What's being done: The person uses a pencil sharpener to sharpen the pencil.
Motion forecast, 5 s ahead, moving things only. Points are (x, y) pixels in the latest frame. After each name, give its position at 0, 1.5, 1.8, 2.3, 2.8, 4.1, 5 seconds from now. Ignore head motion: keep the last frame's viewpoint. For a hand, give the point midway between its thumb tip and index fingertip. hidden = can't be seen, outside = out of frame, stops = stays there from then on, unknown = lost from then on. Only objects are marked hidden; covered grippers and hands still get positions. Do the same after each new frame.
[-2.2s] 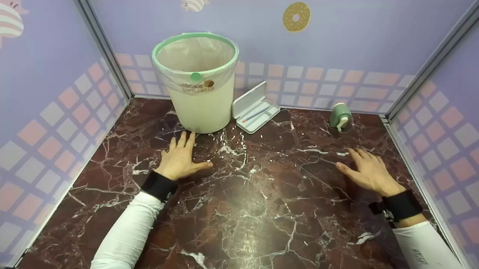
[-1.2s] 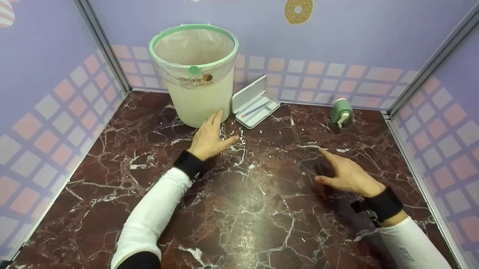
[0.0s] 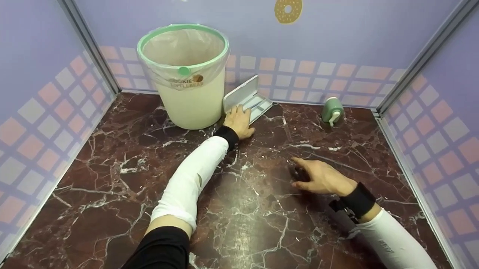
white hinged pencil case: (249, 102) (248, 115) (250, 122) (251, 133) (256, 150) (261, 165) (262, 166)
blue pencil with orange end: (252, 105) hidden hidden hidden hidden hidden (267, 165)
left hand: (248, 117) (242, 132) (241, 140) (239, 150) (240, 165) (240, 177) (242, 179)
right hand: (291, 167) (294, 157) (293, 158) (290, 157) (285, 158) (271, 171) (278, 169)

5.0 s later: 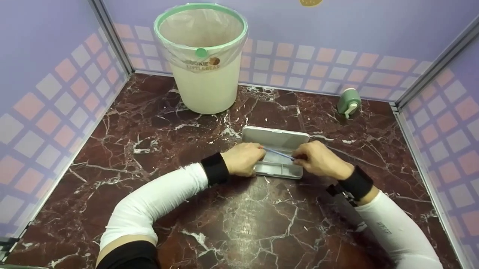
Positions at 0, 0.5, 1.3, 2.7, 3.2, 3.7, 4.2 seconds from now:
blue pencil with orange end: (279, 154) (285, 137) (281, 127) (264, 118) stops
left hand: (253, 166) (273, 153) (271, 125) (252, 120) (256, 121) stops
right hand: (290, 158) (295, 141) (286, 124) (348, 86) (349, 90) (345, 92) (346, 94)

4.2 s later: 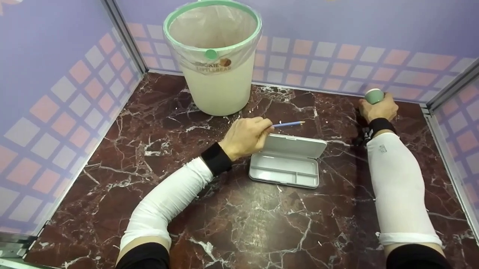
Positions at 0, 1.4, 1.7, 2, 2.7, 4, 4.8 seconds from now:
blue pencil with orange end: (279, 126) (270, 131) (271, 134) (276, 142) (290, 158) (308, 163) (313, 164)
green hand-crank pencil sharpener: (374, 99) (363, 133) (359, 144) (355, 152) (346, 170) (341, 174) (342, 174)
left hand: (268, 128) (259, 131) (260, 134) (264, 141) (278, 156) (289, 162) (297, 163)
right hand: (369, 95) (355, 126) (349, 136) (344, 145) (336, 161) (330, 168) (330, 168)

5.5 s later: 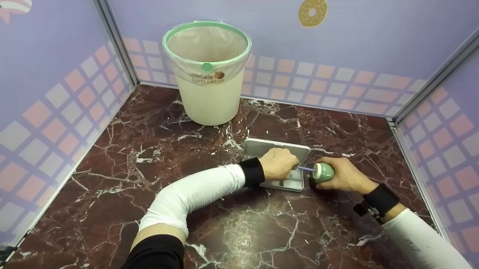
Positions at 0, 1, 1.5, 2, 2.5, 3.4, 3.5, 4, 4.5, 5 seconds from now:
blue pencil with orange end: (299, 167) (299, 167) (303, 167) (306, 168) (310, 170) (291, 158) stops
green hand-crank pencil sharpener: (323, 173) (323, 173) (323, 173) (322, 173) (322, 172) (333, 175) (333, 175) (333, 179) stops
left hand: (284, 167) (286, 166) (290, 167) (296, 167) (300, 168) (327, 175) stops
right hand: (313, 173) (313, 174) (313, 173) (312, 173) (311, 171) (333, 176) (333, 180) (342, 193) (343, 190) (342, 186)

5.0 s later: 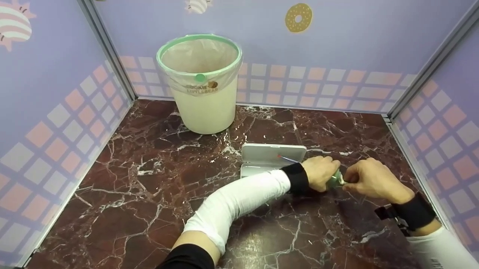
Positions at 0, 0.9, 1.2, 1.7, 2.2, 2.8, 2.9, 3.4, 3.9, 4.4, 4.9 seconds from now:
right hand: (341, 184) (346, 171) (338, 173) (337, 177) (337, 184) (340, 192) (340, 193) (342, 188) (344, 176) (346, 170) (340, 177)

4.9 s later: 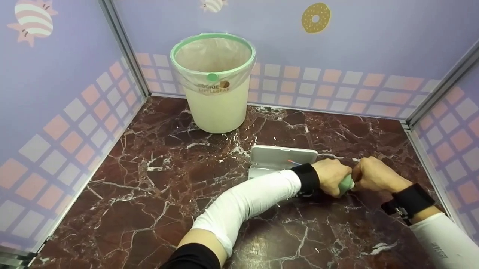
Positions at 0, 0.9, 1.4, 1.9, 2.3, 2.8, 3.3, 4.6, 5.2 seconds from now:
right hand: (352, 185) (350, 194) (350, 200) (359, 198) (360, 191) (357, 181) (356, 178) (353, 190) (349, 198)

